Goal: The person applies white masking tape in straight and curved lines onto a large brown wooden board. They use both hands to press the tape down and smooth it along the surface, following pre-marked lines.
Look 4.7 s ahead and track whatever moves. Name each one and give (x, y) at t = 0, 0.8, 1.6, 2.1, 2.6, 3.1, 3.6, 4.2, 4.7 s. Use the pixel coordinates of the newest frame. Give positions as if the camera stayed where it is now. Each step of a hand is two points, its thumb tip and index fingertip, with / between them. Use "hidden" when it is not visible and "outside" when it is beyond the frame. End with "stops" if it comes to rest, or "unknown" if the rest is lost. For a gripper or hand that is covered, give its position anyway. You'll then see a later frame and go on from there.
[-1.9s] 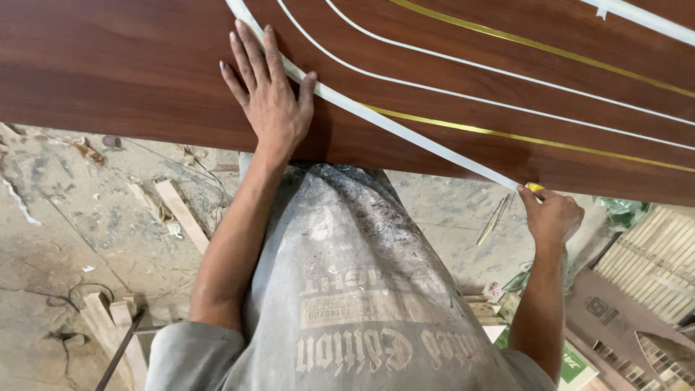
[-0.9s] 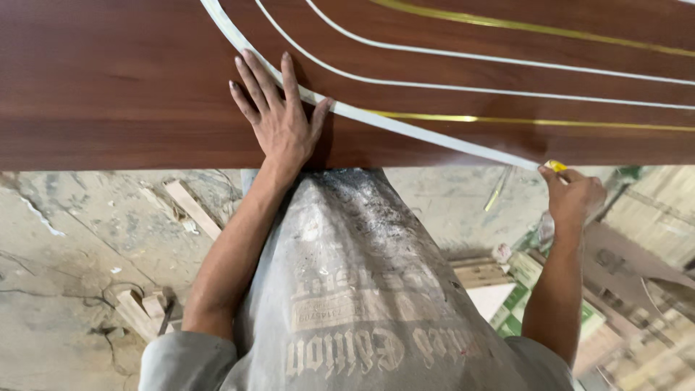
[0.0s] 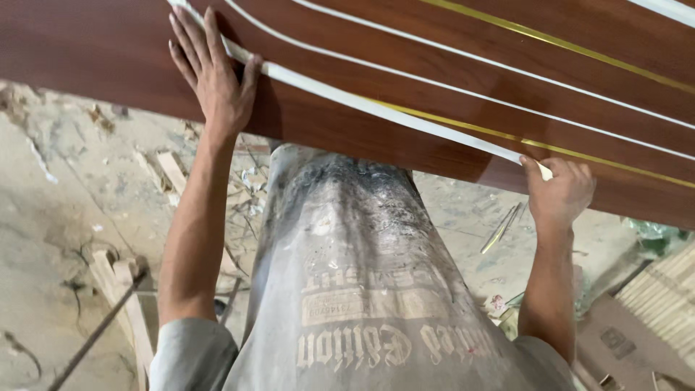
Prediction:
white masking tape roll with yellow core: (545, 171) (548, 171) (617, 178) (603, 174) (591, 171) (592, 168) (585, 165) (586, 162) (580, 165)
left hand: (257, 54)/(198, 1) (278, 53)/(219, 8) (281, 55)/(234, 16) (266, 68)/(226, 29) (262, 65)/(223, 27) (275, 63)/(230, 27) (290, 97)/(266, 63) (373, 136)/(333, 79) (402, 163)/(392, 99)
right hand: (522, 164)/(540, 169) (525, 170)/(543, 170) (596, 179)/(621, 185) (570, 169)/(594, 177) (570, 166)/(589, 180) (564, 167)/(580, 173) (557, 166)/(570, 173) (560, 163)/(575, 169) (555, 157)/(576, 166)

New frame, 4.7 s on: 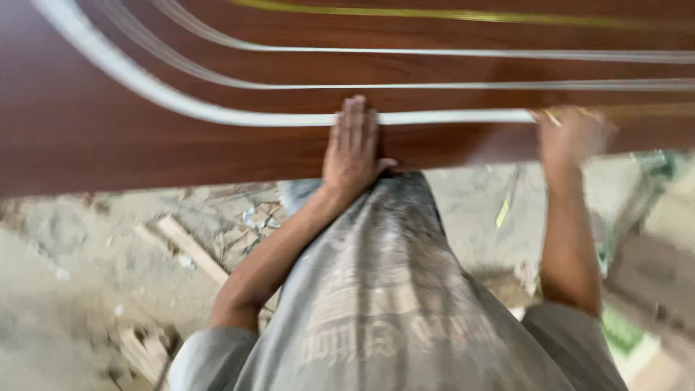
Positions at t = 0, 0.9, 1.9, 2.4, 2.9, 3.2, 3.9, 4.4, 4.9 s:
white masking tape roll with yellow core: (563, 117) (548, 107) outside (690, 116) (667, 102) (680, 90) (656, 73) (686, 62) outside
left hand: (395, 165)/(369, 109) (366, 140)/(334, 87) (345, 163)/(319, 119) (357, 158)/(329, 113) (587, 141)/(571, 102) (674, 112)/(657, 79) (666, 57)/(671, 33) (656, 62)/(672, 33) (678, 103)/(656, 83)
right hand: (536, 116)/(558, 119) (527, 113)/(534, 107) (676, 126)/outside (657, 123)/(679, 125) (654, 106)/(660, 99) (684, 88)/(676, 79) (656, 65)/(640, 59) (682, 72)/(682, 68) (672, 109)/(690, 102)

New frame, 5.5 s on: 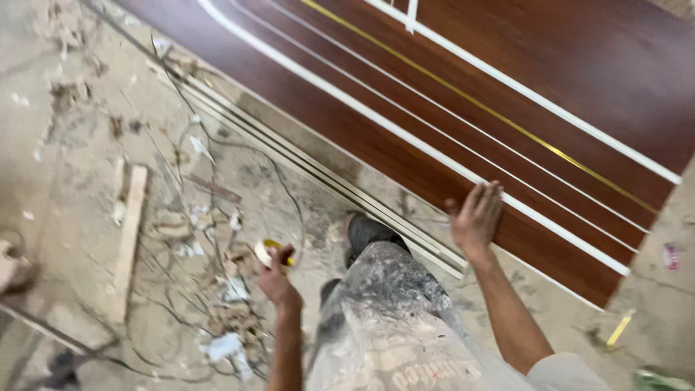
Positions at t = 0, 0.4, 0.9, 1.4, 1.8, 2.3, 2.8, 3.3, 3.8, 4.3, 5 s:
white masking tape roll with yellow core: (274, 254) (218, 194) (157, 91) outside outside outside outside outside outside outside outside
left hand: (276, 248)/(281, 245) (224, 198)/(227, 196) (157, 217)/(158, 222) (21, 4)/(12, 3) outside outside outside outside outside outside outside
right hand: (451, 200)/(486, 178) (329, 34)/(351, 11) outside outside outside outside outside (239, 35)/(261, 34) outside outside outside

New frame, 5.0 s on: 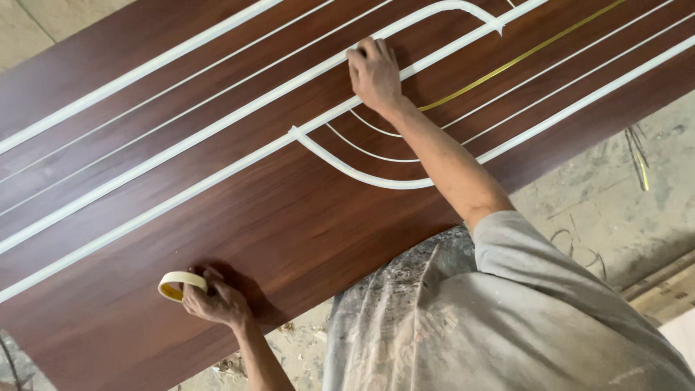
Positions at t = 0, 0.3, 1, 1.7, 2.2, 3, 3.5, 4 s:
white masking tape roll with yellow core: (182, 287) (181, 281) (180, 277) (179, 278) (371, 218) (342, 248) (365, 251) (398, 228)
left hand: (207, 270)/(194, 269) (203, 265)/(191, 265) (202, 261)/(189, 261) (203, 259)/(183, 264) (399, 231)/(382, 208) (358, 256)/(335, 248) (360, 255)/(356, 253) (360, 213)/(357, 210)
right hand: (344, 60)/(345, 52) (270, 103)/(263, 94) (409, 13)/(405, 8) (316, 196)/(315, 192) (405, 211)/(399, 203) (359, 266)/(361, 255) (369, 258)/(369, 243) (392, 241)/(385, 227)

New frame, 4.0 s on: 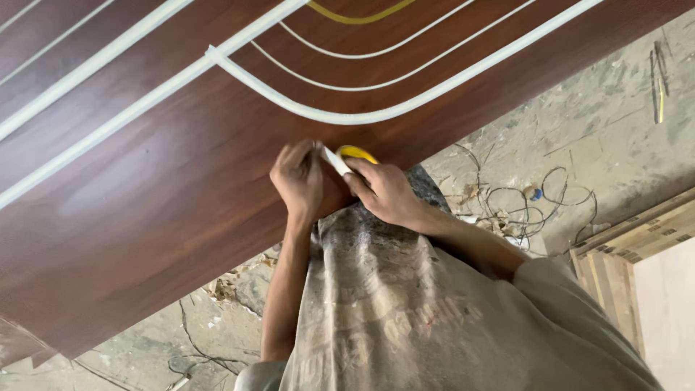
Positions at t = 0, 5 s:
white masking tape roll with yellow core: (356, 163) (554, 72)
right hand: (348, 177)/(344, 161) (543, 82)/(543, 78)

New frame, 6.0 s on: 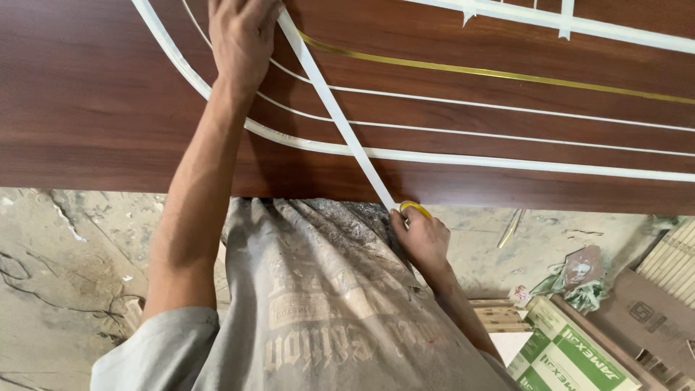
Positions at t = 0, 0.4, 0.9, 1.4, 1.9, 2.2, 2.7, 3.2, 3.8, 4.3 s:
white masking tape roll with yellow core: (413, 214) (426, 221) (490, 187) (462, 228) (464, 224) (460, 219) (466, 209) (475, 201) (557, 170) (534, 190)
left hand: (275, 5)/outside (283, 18)/outside (281, 16)/outside (282, 10)/(282, 5) (279, 6)/outside (282, 7)/(281, 6) (287, 12)/outside (299, 23)/outside (297, 18)/outside (307, 24)/outside
right hand: (393, 211)/(403, 218) (418, 218)/(418, 224) (482, 195)/(486, 201) (448, 241)/(453, 247) (441, 232)/(452, 245) (439, 224)/(451, 242) (447, 215)/(452, 227) (464, 212)/(467, 219) (550, 170)/(565, 176) (518, 194)/(537, 191)

